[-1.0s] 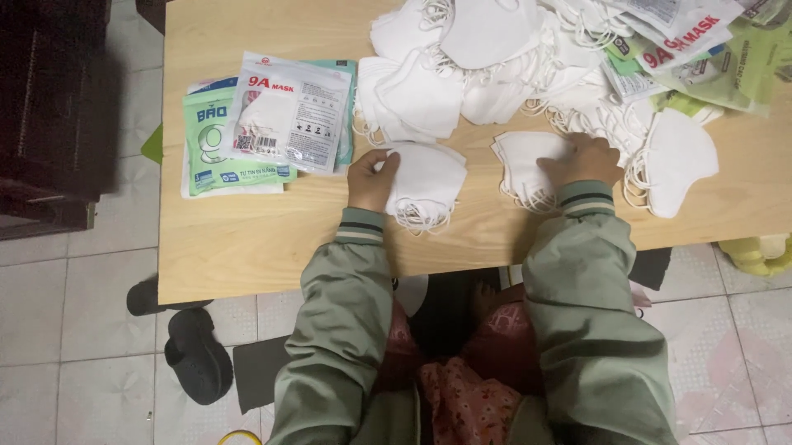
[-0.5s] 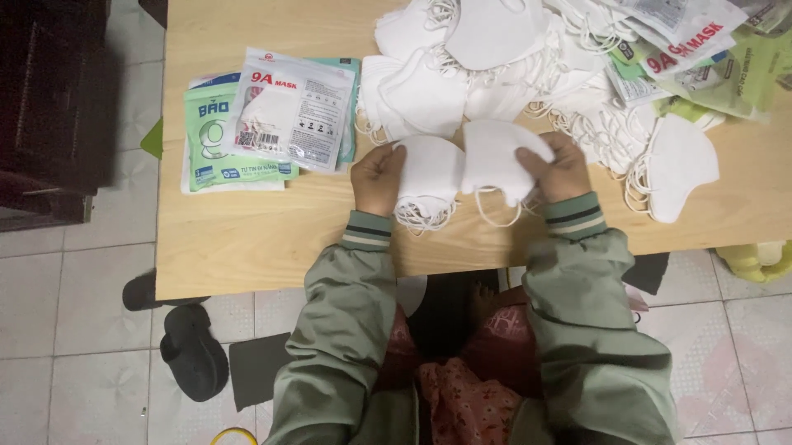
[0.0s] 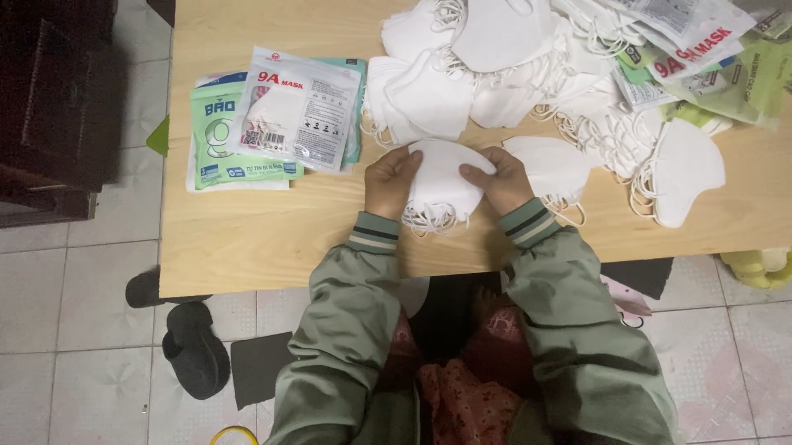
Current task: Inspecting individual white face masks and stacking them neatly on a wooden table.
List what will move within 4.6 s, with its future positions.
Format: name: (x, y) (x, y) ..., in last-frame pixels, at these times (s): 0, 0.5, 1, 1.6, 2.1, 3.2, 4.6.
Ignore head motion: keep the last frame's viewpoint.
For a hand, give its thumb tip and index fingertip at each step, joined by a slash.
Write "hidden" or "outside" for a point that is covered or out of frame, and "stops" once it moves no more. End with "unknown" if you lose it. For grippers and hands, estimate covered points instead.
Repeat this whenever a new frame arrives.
white folded face mask: (445, 173) (442, 167) (442, 169) (427, 165) hidden hidden hidden
white folded face mask: (548, 164) (548, 164) (536, 163) (482, 166) (443, 174) (431, 164) hidden
white folded face mask: hidden hidden hidden hidden (544, 165) (535, 145) (429, 165)
left hand: (417, 152)/(417, 145) (394, 150)/(398, 146) (403, 148)/(406, 144) (410, 148)/(412, 143) (417, 151)/(418, 144) (397, 145)/(399, 139) (383, 145)/(385, 153)
right hand: (458, 167)/(469, 163) (550, 165)/(579, 141) (542, 167)/(563, 152) (496, 150)/(505, 143) (456, 160)/(465, 155) (567, 131)/(571, 127) (536, 165)/(548, 140)

